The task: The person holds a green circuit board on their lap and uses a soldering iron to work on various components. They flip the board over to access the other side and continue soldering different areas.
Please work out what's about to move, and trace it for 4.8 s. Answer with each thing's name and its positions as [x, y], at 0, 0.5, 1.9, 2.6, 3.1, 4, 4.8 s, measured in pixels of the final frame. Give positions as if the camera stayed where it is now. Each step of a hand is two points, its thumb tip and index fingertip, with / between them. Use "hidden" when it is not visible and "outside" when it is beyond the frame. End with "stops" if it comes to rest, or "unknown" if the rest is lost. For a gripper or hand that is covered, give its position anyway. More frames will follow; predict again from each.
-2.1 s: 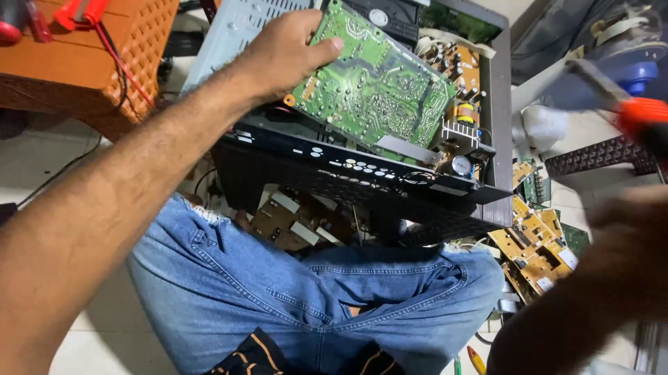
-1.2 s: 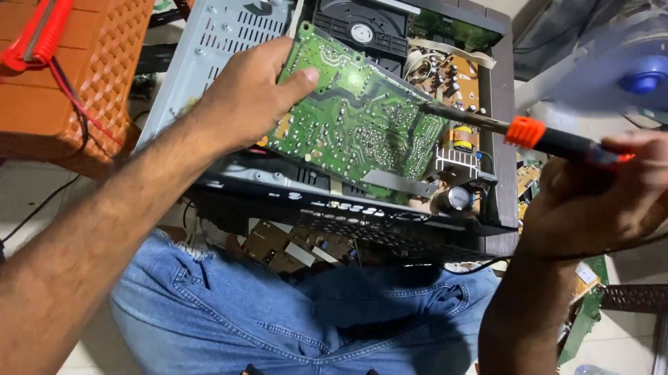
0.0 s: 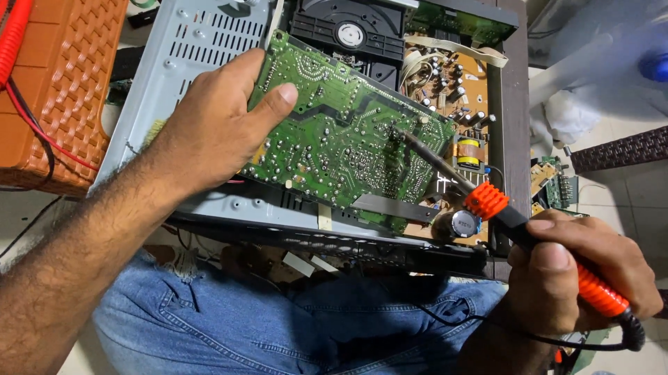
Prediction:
orange and black soldering iron: [486, 201] [505, 229] [461, 221] [464, 212] [451, 205] [443, 210] [444, 213]
right hand: [553, 248]/[544, 222] [588, 280]/[565, 252] [517, 272]/[512, 247] [497, 270]/[499, 247] [478, 250]/[481, 236] [467, 245]/[464, 246] [467, 251]/[467, 250]

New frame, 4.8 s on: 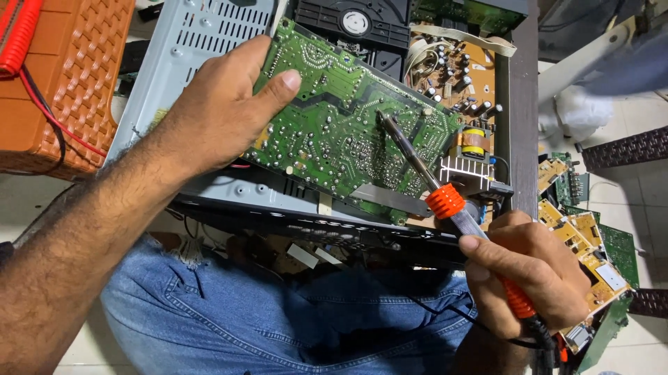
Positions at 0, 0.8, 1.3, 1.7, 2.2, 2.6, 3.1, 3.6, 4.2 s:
right hand: [468, 239]/[468, 239] [488, 255]/[483, 241] [493, 270]/[487, 232] [485, 256]/[484, 232] [481, 249]/[478, 230] [478, 248]/[475, 229] [490, 257]/[491, 235] [492, 253]/[485, 230] [476, 223]/[472, 235]

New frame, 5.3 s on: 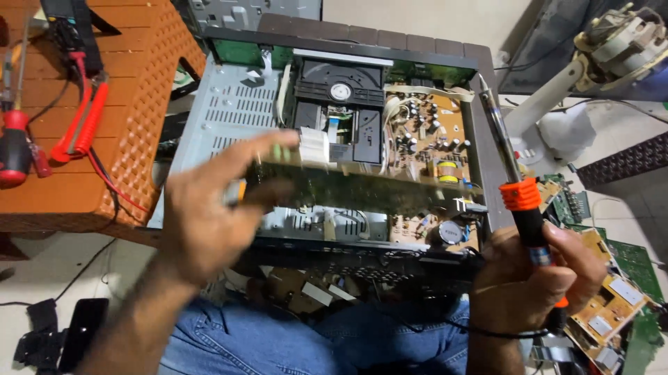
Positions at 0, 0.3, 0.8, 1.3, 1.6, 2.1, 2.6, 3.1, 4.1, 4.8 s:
green and tan circuit board: [355, 187] [357, 251] [353, 257] [363, 258] [346, 178] [334, 160] [331, 160] [331, 159] [333, 244] [344, 241]
orange and black soldering iron: [520, 195] [517, 194] [513, 195] [511, 196] [513, 197] [461, 223] [417, 233] [403, 220] [502, 186] [495, 189]
left hand: [285, 183]/[283, 145] [282, 314]/[293, 254] [325, 359]/[330, 317] [301, 318]/[312, 279] [296, 171]/[294, 140] [292, 129]/[273, 99] [285, 131]/[274, 132] [283, 130]/[267, 99] [277, 302]/[312, 280] [301, 298]/[317, 285]
right hand: [563, 277]/[554, 238] [561, 275]/[552, 239] [554, 276]/[547, 242] [553, 274]/[544, 239] [552, 277]/[551, 240] [504, 270]/[497, 257] [458, 276]/[454, 250] [444, 258]/[436, 237] [548, 271]/[539, 218] [543, 271]/[534, 225]

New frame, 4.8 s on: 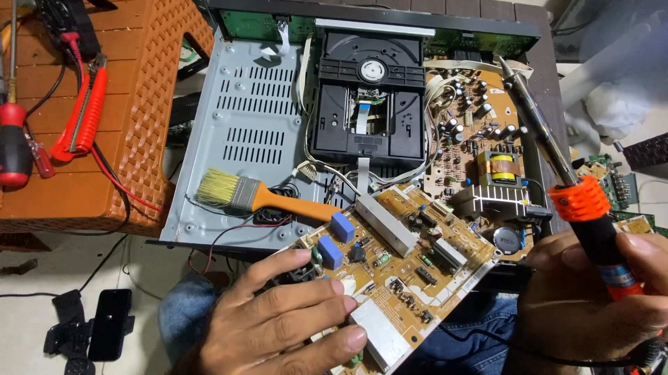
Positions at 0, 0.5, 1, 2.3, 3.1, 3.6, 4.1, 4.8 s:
green and tan circuit board: [391, 271] [396, 278] [393, 280] [394, 270] [393, 259] stops
orange and black soldering iron: [579, 199] [579, 201] [571, 201] [568, 206] [566, 212] [564, 212] [571, 207] [570, 210]
left hand: [341, 344]/[362, 330] [330, 357]/[365, 330] [296, 305]/[380, 232] [358, 298]/[362, 231] [346, 267]/[356, 239] [348, 281]/[378, 247] [301, 283]/[384, 236] [366, 269]/[384, 234]
right hand: [661, 319]/[627, 244] outside/[630, 246] [665, 313]/[626, 248] [650, 324]/[613, 250] [642, 317]/[601, 254] [634, 324]/[604, 248] [660, 325]/[625, 250] [661, 325]/[626, 246]

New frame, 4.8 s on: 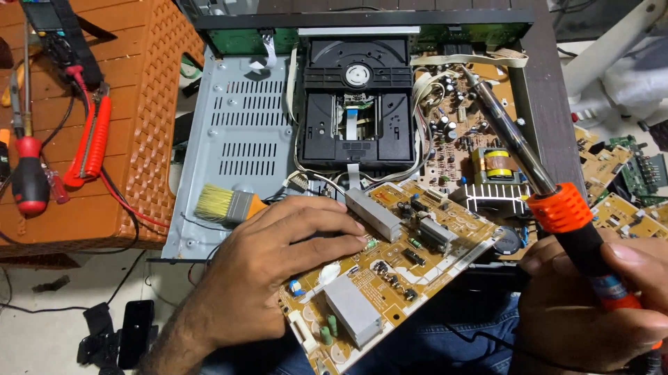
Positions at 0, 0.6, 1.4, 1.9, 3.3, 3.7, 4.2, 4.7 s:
green and tan circuit board: [378, 269] [382, 273] [381, 277] [386, 281] [335, 183] [320, 179] stops
orange and black soldering iron: [561, 208] [552, 212] [553, 210] [552, 210] [533, 232] [468, 248] [447, 249] [439, 245]
left hand: [349, 281]/[364, 245] [292, 316]/[375, 212] [292, 319]/[370, 233] [294, 320]/[375, 219] [310, 253]/[332, 216] [280, 203]/[313, 196] [268, 178]/[266, 198] [270, 176]/[262, 197]
right hand: [657, 332]/[625, 244] [653, 333]/[583, 264] [656, 334]/[610, 257] [655, 329]/[604, 256] [628, 312]/[576, 267] [542, 314]/[520, 279] [504, 307]/[485, 279] [493, 305]/[475, 275]

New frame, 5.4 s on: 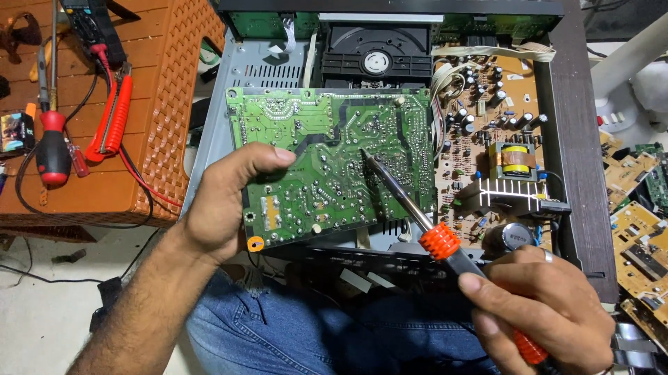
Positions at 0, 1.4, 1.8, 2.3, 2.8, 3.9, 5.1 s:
right hand: [474, 304]/[468, 277] [503, 285]/[482, 262] [480, 275]/[466, 264] [466, 292]/[461, 259] [495, 300]/[475, 280] [481, 292]/[468, 270] [483, 284]/[473, 270]

